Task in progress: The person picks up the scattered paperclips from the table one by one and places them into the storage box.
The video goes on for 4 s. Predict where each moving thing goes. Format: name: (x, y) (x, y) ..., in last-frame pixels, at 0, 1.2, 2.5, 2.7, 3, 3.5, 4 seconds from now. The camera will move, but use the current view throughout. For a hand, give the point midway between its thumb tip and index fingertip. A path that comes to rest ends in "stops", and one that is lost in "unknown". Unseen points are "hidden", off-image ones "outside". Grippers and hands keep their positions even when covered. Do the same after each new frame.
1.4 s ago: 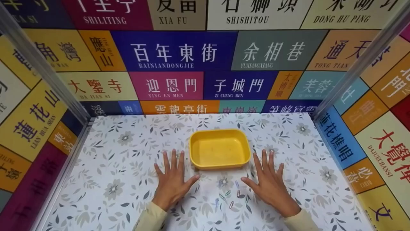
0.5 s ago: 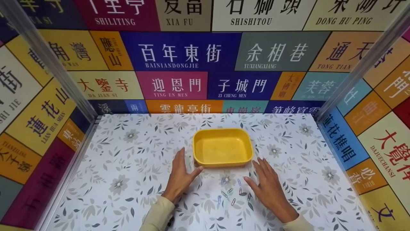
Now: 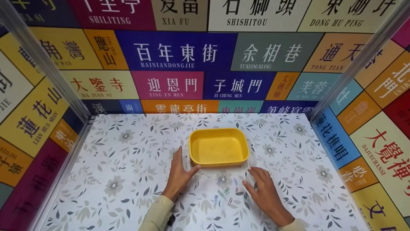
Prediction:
left hand: (195, 153) (199, 149) stops
right hand: (249, 172) (243, 177) (241, 180) (241, 180) (242, 182) (241, 183) (241, 179)

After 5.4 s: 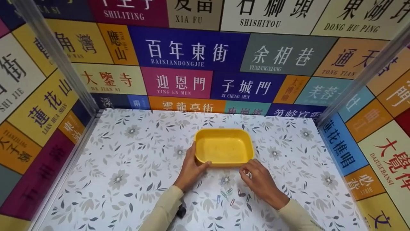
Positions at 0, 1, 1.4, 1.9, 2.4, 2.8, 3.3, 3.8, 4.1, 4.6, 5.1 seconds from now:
pale blue paperclip: (239, 171) (233, 157) (229, 157) (223, 156) (218, 156) (214, 156) (210, 159) stops
right hand: (246, 168) (239, 156) (234, 154) (228, 154) (224, 154) (220, 154) (215, 154) (211, 156) (214, 150) (221, 151) (227, 165)

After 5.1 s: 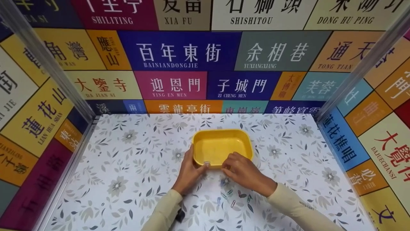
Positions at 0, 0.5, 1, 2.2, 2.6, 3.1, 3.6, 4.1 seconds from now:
right hand: (226, 166) (231, 178) (235, 185) stops

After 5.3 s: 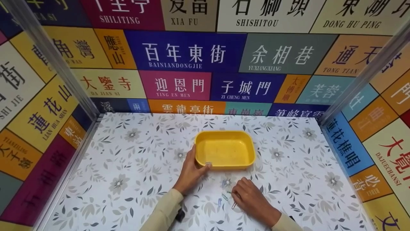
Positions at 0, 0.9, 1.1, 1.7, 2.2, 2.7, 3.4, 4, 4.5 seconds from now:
green paperclip: (230, 192) (235, 186) (235, 184) (236, 179) (240, 171) (237, 164) (232, 160) (226, 160) (223, 159)
right hand: (236, 190) (242, 184) (243, 181) (244, 175) (245, 168) (243, 162) (238, 157) (232, 156) (228, 156)

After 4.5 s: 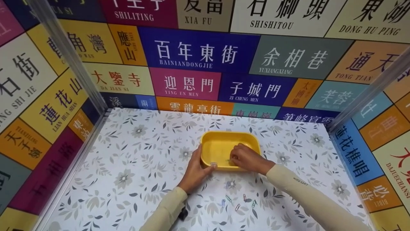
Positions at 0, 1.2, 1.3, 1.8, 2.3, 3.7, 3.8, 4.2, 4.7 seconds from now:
green paperclip: (229, 160) (220, 160) stops
right hand: (234, 157) (226, 157) (226, 157) (230, 153) (236, 155) (244, 183) (244, 185) (243, 192) (244, 195)

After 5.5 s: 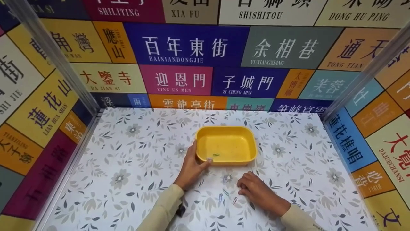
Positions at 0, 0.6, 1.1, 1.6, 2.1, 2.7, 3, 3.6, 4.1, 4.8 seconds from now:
pale pink paperclip: hidden hidden (242, 186) (244, 179) (244, 171) (242, 165) (240, 162) (239, 157) (238, 155) (233, 154)
right hand: (242, 187) (245, 188) (245, 186) (249, 176) (250, 170) (249, 163) (247, 160) (244, 156) (244, 152) (239, 152)

